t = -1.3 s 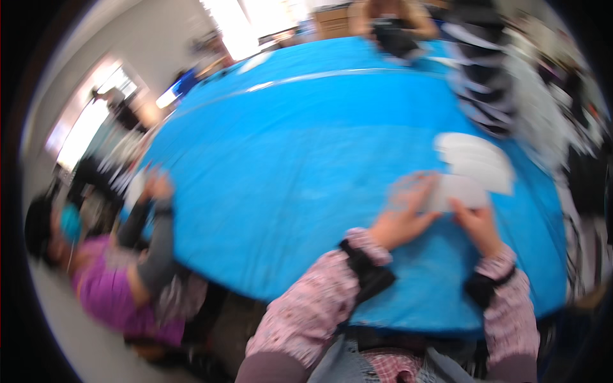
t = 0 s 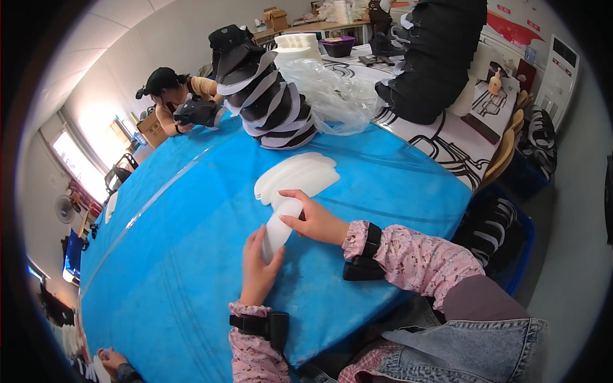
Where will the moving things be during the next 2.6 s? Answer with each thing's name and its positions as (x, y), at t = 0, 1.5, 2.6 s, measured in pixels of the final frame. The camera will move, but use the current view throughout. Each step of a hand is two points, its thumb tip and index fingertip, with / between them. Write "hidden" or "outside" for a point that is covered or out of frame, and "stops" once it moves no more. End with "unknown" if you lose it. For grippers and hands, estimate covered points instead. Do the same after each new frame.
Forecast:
white curved plastic brim insert: (280, 225) (277, 231) (265, 234)
left hand: (281, 247)/(264, 224) (264, 245)/(258, 225) (235, 238)/(256, 224)
right hand: (283, 218)/(281, 193) (293, 211)/(292, 207) (288, 217)/(293, 217)

